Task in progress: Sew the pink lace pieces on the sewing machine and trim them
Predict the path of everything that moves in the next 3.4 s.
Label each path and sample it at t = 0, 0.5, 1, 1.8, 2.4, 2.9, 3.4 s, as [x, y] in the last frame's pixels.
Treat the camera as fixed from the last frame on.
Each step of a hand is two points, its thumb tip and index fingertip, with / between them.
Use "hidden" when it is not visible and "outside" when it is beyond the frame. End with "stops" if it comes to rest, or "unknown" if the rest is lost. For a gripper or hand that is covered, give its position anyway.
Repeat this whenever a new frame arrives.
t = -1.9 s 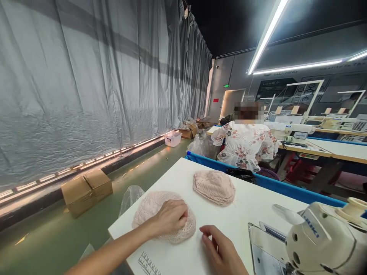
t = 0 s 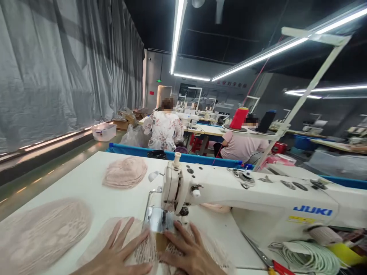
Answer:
pink lace piece: [198, 248] hidden hidden [207, 239] [216, 236] [212, 240] [201, 256]
pink lace piece: [118, 243] [122, 232] [122, 232] [122, 232] [122, 232] [122, 232] hidden
right hand: outside/[162, 255] [205, 197]/[206, 179] [205, 196]/[203, 192] [207, 200]/[203, 200] [205, 194]/[206, 188] [206, 197]/[205, 190] [207, 200]/[208, 191]

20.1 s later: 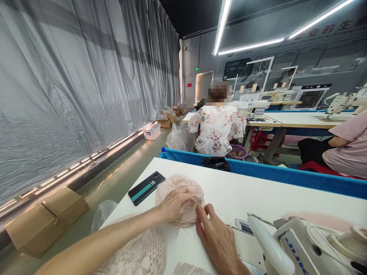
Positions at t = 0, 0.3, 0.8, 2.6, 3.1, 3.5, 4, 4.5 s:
thin bunch of pink fabric pieces: [181, 196] [181, 195] [180, 190] [159, 160] [155, 160] [155, 159] [149, 158] [150, 157]
sheer pink fabric piece: hidden hidden hidden [183, 196] [182, 196] [182, 191] [192, 184] [193, 168]
left hand: [185, 201]/[195, 206] [191, 203]/[197, 209] [190, 192]/[191, 194] [157, 146]/[156, 141] [152, 146]/[152, 140] [152, 146]/[151, 140] [147, 144]/[146, 138] [148, 144]/[147, 139]
right hand: [204, 219]/[196, 210] [205, 214]/[197, 210] [208, 201]/[203, 198] [202, 213]/[194, 209] [199, 208]/[195, 208] [198, 197]/[196, 196] [207, 178]/[207, 173] [204, 159]/[204, 156]

